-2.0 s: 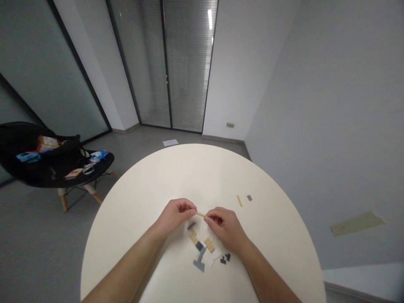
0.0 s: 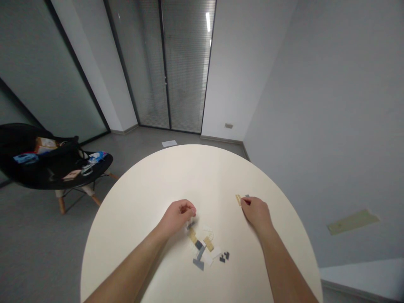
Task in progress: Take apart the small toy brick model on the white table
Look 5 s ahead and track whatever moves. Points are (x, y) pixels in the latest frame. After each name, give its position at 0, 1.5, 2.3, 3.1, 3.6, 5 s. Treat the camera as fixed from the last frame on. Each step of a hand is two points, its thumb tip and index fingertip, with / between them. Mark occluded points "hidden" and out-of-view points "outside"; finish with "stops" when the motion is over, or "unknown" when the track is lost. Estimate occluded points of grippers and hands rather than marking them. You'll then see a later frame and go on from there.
narrow gray brick strip: (191, 225) (190, 224) (190, 222) (198, 216) (200, 217) (244, 207)
left hand: (196, 210)/(195, 214) (184, 229)/(196, 228) (185, 226)/(191, 224) (202, 222)/(195, 213) (202, 219)/(199, 214) (198, 217)/(197, 217)
right hand: (243, 200)/(241, 203) (240, 199)/(241, 201) (221, 205)/(217, 202) (201, 228)/(197, 215) (203, 227)/(198, 217) (247, 210)/(245, 206)

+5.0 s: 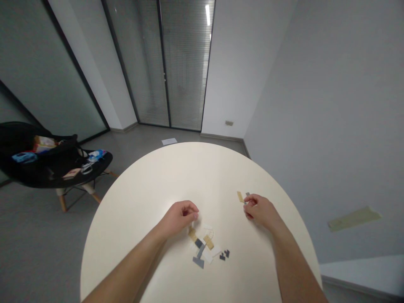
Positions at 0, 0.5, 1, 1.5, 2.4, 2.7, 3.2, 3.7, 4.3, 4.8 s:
wide tan brick plate: (193, 235) (193, 235) (193, 236) (193, 235) (195, 236) (198, 219) (202, 218) (200, 217) (216, 196) (255, 188)
left hand: (198, 215)/(197, 215) (198, 217)/(197, 216) (183, 233)/(196, 237) (185, 235)/(198, 237) (189, 237)/(190, 238) (195, 224)/(191, 224) (198, 221)/(194, 220) (198, 213)/(194, 207) (199, 212)/(196, 209) (200, 214)/(197, 213)
right hand: (248, 208)/(245, 204) (249, 213)/(244, 209) (249, 214)/(244, 210) (248, 212)/(244, 208) (229, 204)/(227, 204) (218, 210)/(217, 212) (205, 223)/(202, 216) (204, 224)/(201, 218) (221, 202)/(219, 203) (256, 192)/(256, 193)

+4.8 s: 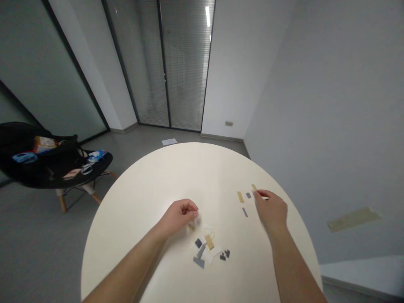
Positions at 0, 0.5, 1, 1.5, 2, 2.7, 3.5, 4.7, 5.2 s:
small white brick: (206, 230) (206, 230) (206, 230) (207, 227) (206, 222) (203, 217) (231, 197) (251, 205) (250, 204)
left hand: (200, 214)/(197, 213) (199, 214)/(196, 214) (193, 225)/(199, 229) (206, 229)/(209, 229) (202, 224)/(204, 224) (203, 216)/(197, 213) (199, 232)/(203, 231) (202, 272)/(207, 272) (199, 266)/(199, 270)
right hand: (256, 192)/(256, 194) (261, 197)/(260, 198) (262, 194)/(261, 194) (227, 201)/(223, 201) (208, 221)/(208, 220) (207, 220)/(205, 220) (233, 200)/(230, 199) (255, 209)/(253, 208) (252, 203)/(251, 205)

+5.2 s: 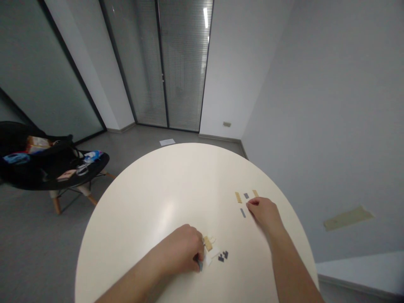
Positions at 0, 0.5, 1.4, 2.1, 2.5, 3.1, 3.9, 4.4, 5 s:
gray wedge brick plate: (199, 263) (206, 240) (203, 213) (201, 213) (202, 215) (246, 195) (252, 204) stops
left hand: (197, 268)/(197, 272) (207, 245)/(205, 241) (203, 214)/(197, 216) (204, 216)/(199, 216) (204, 216)/(200, 216) (203, 212)/(199, 215) (202, 212)/(199, 214) (195, 215)/(195, 217) (195, 232)/(198, 232)
right hand: (249, 204)/(248, 206) (243, 194)/(241, 195) (206, 215)/(203, 211) (202, 222)/(199, 212) (203, 220)/(197, 213) (247, 197)/(245, 195) (252, 203)/(253, 207) (248, 203)/(250, 202) (247, 199)/(250, 200)

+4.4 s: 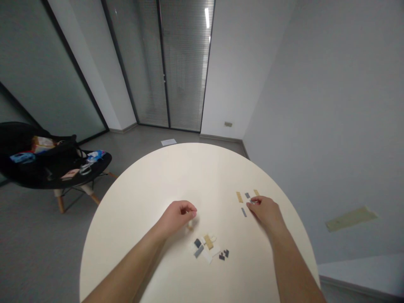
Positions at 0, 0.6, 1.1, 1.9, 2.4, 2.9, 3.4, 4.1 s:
wide tan brick plate: (208, 242) (208, 242) (208, 239) (203, 217) (207, 220) (239, 196) (267, 204) (268, 205)
left hand: (196, 214)/(196, 216) (196, 230)/(199, 231) (208, 248)/(209, 241) (208, 220)/(201, 209) (210, 221)/(202, 210) (204, 216)/(201, 215) (198, 229)/(199, 231) (198, 255)/(203, 244)
right hand: (249, 203)/(251, 201) (248, 199)/(251, 199) (222, 209)/(219, 211) (207, 230)/(199, 213) (207, 229)/(200, 222) (238, 198)/(238, 194) (268, 206)/(267, 202) (268, 205)/(269, 201)

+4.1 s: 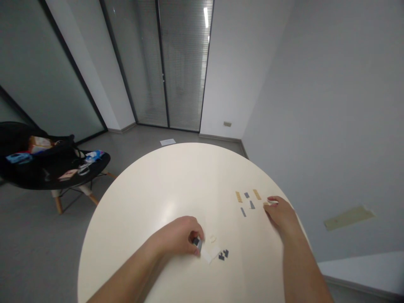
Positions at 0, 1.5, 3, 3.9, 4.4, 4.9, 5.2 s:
gray rectangular brick plate: (199, 246) (202, 219) (265, 203) stops
left hand: (197, 255)/(203, 244) (202, 228)/(203, 219) (200, 220)/(203, 220) (200, 222)/(203, 225) (192, 219)/(194, 220) (198, 236)/(200, 240) (201, 227)/(207, 222)
right hand: (267, 205)/(268, 201) (202, 224)/(204, 226) (265, 204)/(267, 207) (264, 204)/(265, 198) (263, 204)/(263, 202) (265, 194)/(266, 193) (240, 195)/(240, 195)

